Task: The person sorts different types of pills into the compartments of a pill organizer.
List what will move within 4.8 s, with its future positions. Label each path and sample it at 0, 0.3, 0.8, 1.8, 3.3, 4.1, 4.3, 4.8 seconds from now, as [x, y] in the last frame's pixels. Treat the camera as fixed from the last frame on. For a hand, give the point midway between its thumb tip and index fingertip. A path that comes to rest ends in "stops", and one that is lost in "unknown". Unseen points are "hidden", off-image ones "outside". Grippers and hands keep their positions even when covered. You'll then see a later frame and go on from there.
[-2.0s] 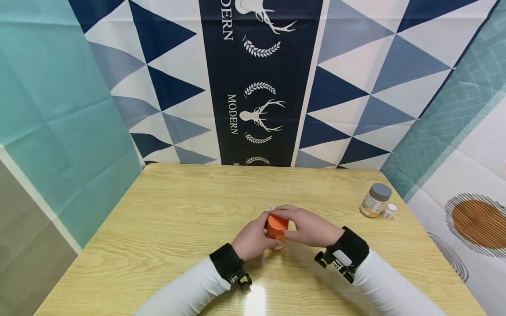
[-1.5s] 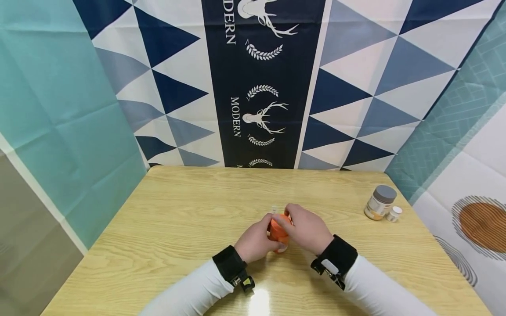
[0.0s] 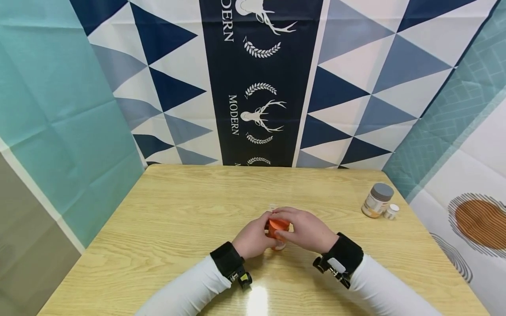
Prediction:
orange pill bottle with orange cap: [277, 230] [277, 230] [278, 231] [348, 204] [351, 201] stops
left hand: [291, 230] [291, 229] [290, 230] [277, 219] [275, 212] [280, 213] stops
right hand: [281, 224] [280, 224] [280, 227] [357, 192] [295, 219] [290, 222] stops

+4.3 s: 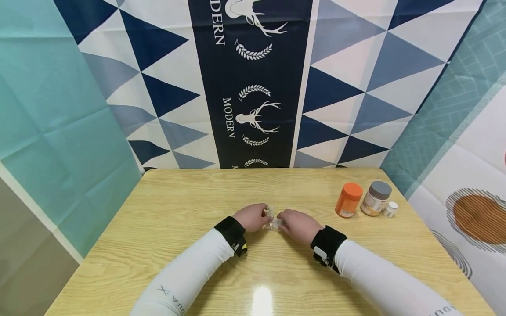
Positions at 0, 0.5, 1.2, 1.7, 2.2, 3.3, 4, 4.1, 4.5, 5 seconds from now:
left hand: [278, 213] [278, 215] [281, 215] [280, 224] [280, 227] stops
right hand: [287, 224] [287, 224] [287, 224] [287, 225] [288, 226] [287, 226] [286, 226] [285, 226] [284, 219] [282, 211]

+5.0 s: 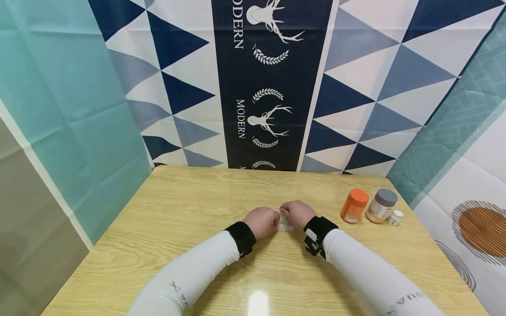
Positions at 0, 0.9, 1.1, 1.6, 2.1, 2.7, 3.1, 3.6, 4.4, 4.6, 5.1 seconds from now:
left hand: [285, 228] [283, 228] [287, 230] [287, 227] [285, 227] [283, 226] [284, 227] [284, 227] [287, 217] [285, 213] unknown
right hand: [288, 212] [300, 206] [314, 205] [390, 184] [390, 187] [389, 188] [389, 187] [391, 191] [392, 190] [393, 192] [391, 197]

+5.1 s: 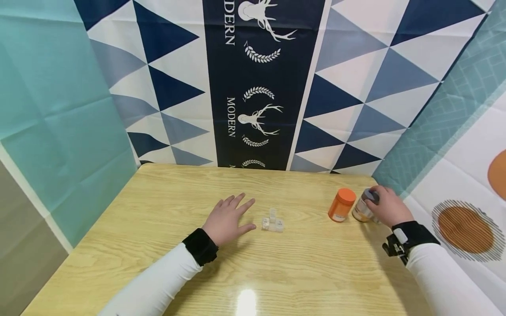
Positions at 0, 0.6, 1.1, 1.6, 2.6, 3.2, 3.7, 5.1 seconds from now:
gray-necked labeled pill bottle: [364, 208] [374, 220] [310, 237] [273, 239] stops
gray bottle cap: [371, 196] [383, 208] [317, 226] [276, 225] stops
right hand: [377, 196] [385, 208] [322, 226] [280, 226] [277, 225] [277, 226] [278, 225] [276, 220]

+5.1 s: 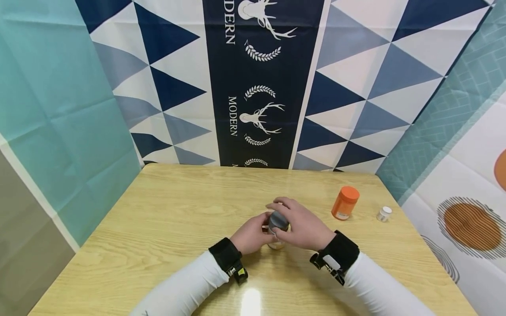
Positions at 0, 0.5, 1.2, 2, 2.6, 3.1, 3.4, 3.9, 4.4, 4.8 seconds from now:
gray-necked labeled pill bottle: [275, 237] [276, 236] [275, 236] [276, 235] [254, 211] [260, 213] [264, 214] [267, 213] stops
gray bottle cap: [278, 220] [281, 210] [311, 223] [310, 230] hidden hidden hidden hidden hidden hidden
left hand: [290, 227] [291, 227] [288, 231] [288, 229] [269, 211] [271, 212] [275, 213] [277, 209] [279, 211] [280, 211]
right hand: [278, 218] [285, 211] [315, 221] [311, 225] [289, 221] stops

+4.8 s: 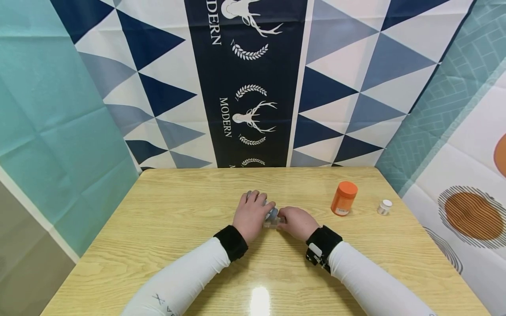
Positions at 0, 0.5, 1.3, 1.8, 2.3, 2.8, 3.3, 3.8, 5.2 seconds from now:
gray-necked labeled pill bottle: [266, 211] [267, 211] [267, 209] [267, 208] [266, 208] [265, 211] [264, 212] [259, 209] [255, 228]
left hand: [277, 211] [278, 211] [279, 212] [281, 213] [279, 212] [273, 208] [272, 210] [266, 208] [266, 224]

